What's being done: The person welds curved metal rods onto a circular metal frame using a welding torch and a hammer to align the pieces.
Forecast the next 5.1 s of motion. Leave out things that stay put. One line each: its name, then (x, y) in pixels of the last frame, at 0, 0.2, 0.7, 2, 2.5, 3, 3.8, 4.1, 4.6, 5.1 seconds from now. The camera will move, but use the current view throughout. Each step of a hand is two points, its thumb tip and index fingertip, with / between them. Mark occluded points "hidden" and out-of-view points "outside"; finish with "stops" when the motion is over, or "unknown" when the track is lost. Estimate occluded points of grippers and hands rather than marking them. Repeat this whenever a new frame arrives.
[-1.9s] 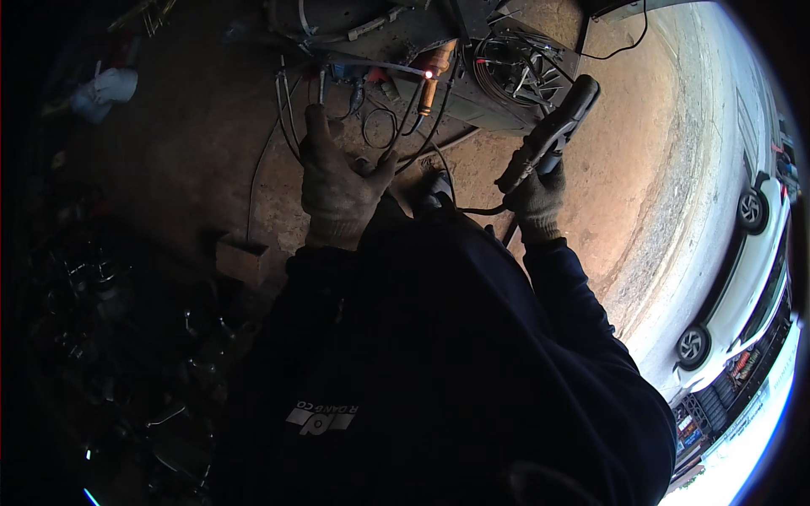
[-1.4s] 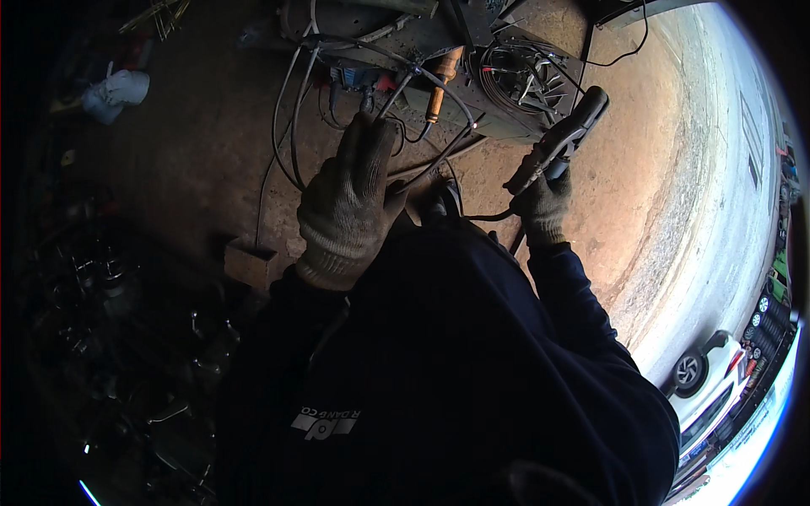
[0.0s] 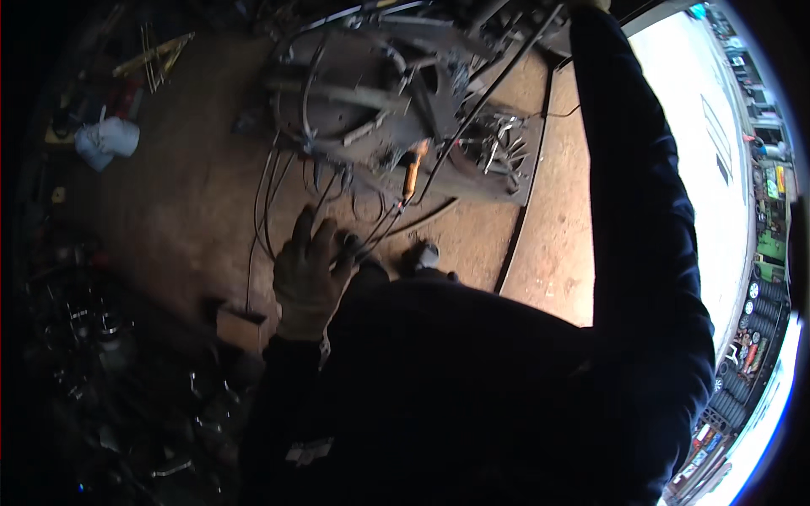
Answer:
dome-shaped welded metal rod frame: (332, 196) (337, 189) (344, 177) (359, 192) (360, 199) (375, 194) stops
metal chipping hammer: (439, 91) (439, 91) (439, 91) (439, 109) (438, 107) (454, 162) (428, 167) (430, 169) (430, 171) (433, 164)
left hand: (348, 258)/(331, 227) (356, 249)/(347, 209) (377, 228)/(369, 198) (370, 235)/(325, 205) (376, 243)/(329, 216) (392, 231)/(344, 214) (395, 228)/(346, 214) (395, 226)/(345, 210) (395, 226)/(343, 210) (393, 224)/(343, 203)
right hand: outside outside (375, 189)/(376, 191) (438, 114)/(455, 108) (440, 107)/(443, 91) (453, 205)/(447, 192) (437, 212)/(435, 202) (436, 210)/(432, 200) (429, 207)/(434, 199) (440, 201)/(441, 196)

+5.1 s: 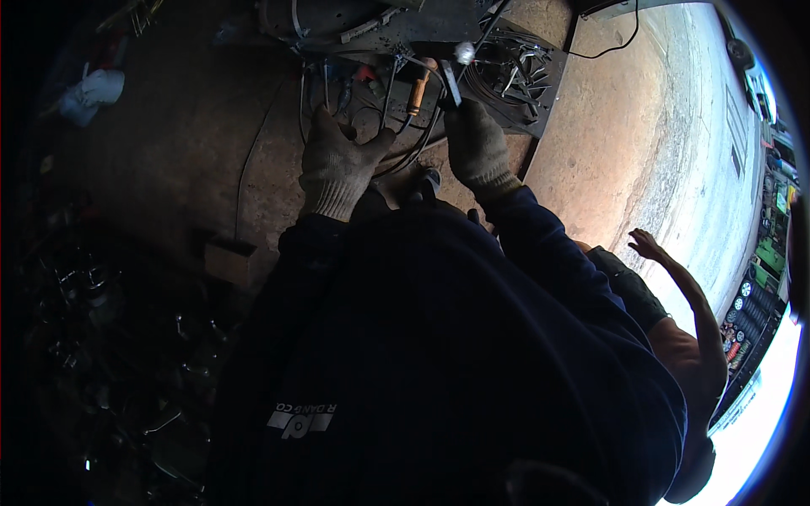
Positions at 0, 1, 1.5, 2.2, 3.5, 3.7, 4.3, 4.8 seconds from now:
dome-shaped welded metal rod frame: (367, 99) (354, 93) (368, 87) (353, 77) (374, 73) (373, 71) (319, 44) (288, 36)
metal chipping hammer: (444, 61) (544, 82) (545, 88) (544, 91) (534, 96) (533, 96) outside outside
left hand: (390, 137)/(332, 116) (366, 175)/(288, 127) (371, 175)/(304, 118) (365, 163)/(297, 93) (362, 165)/(376, 92) (354, 160)/(375, 87) (284, 139)/(239, 95) (220, 145)/(232, 115)
right hand: (447, 114)/(448, 109) (520, 122)/(504, 116) (520, 125)/(506, 121) (518, 128)/(504, 125) (506, 135)/(495, 132) (503, 135)/(493, 137) (493, 29)/(492, 28) outside

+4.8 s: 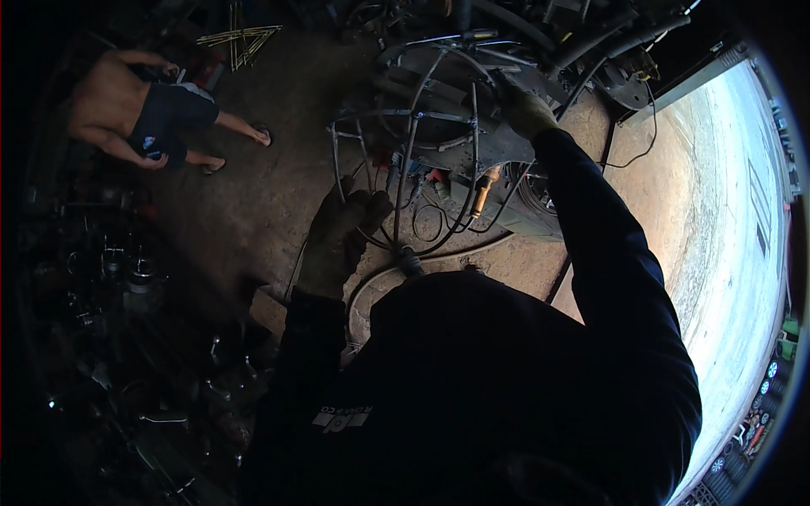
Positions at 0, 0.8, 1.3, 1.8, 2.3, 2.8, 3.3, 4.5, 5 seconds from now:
dome-shaped welded metal rod frame: (411, 139) (369, 110) (394, 102) (492, 107) (500, 93) (497, 87) (518, 78) stops
metal chipping hammer: (496, 78) (509, 106) stops
left hand: (352, 203)/(359, 183) (329, 135)/(390, 126) (357, 123)/(423, 120) (459, 107)/(447, 57) (477, 75)/(486, 38) (482, 84)/(490, 41) (418, 46)/(422, 25) (430, 61)/(438, 45) (444, 52)/(450, 36)
right hand: (497, 96)/(499, 84) (520, 241)/(530, 234) (514, 260)/(520, 254) (526, 257)/(527, 255) (533, 281)/(533, 282) (543, 285)/(538, 289) (502, 292)/(497, 295) (510, 188)/(518, 196) (461, 295)/(452, 304)

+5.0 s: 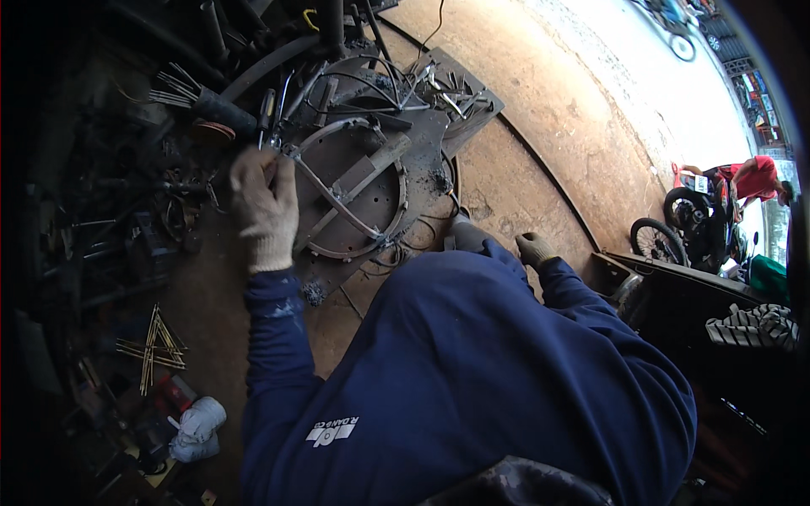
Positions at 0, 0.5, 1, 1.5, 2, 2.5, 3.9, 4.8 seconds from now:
dome-shaped welded metal rod frame: (361, 86) (392, 84) (387, 70) (409, 69) (411, 107) (415, 113) (370, 105) (375, 119)
left hand: (293, 159)/(272, 144) (341, 111)/(368, 77) (329, 108)/(343, 80) (357, 151)/(358, 105) (343, 167)/(369, 103) (339, 169)/(364, 100) (389, 210)/(368, 162) (343, 204)/(324, 105)
right hand: (515, 235)/(517, 246) (509, 235)/(507, 239) (514, 249)/(512, 254) (502, 196)/(500, 201) (493, 98)/(466, 99) (485, 108)/(467, 103) (411, 192)/(392, 184) (418, 195)/(401, 186)

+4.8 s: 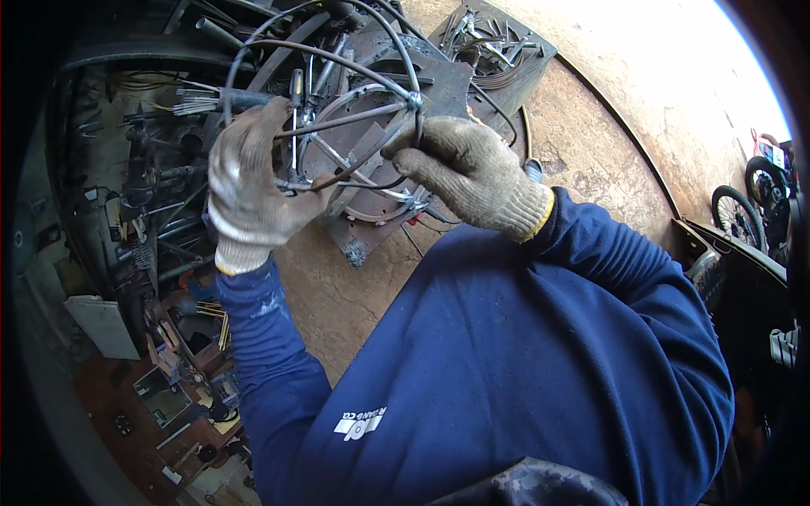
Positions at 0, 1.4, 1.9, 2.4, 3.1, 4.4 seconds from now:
dome-shaped welded metal rod frame: (327, 99) (426, 202) (427, 213) (432, 214) (430, 198) (435, 201)
metal chipping hammer: hidden (389, 68) (396, 87) (433, 70) (486, 98) (476, 104)
left hand: (337, 177)/(285, 97) (494, 213)/(432, 235) (496, 206)/(442, 235) (505, 205)/(457, 231) (493, 209)/(454, 206) (495, 209)/(464, 193)
right hand: (401, 161)/(393, 152) (402, 79)/(404, 63) (407, 86)/(387, 77) (440, 66)/(427, 59) (529, 114)/(515, 109) (513, 119)/(494, 107)

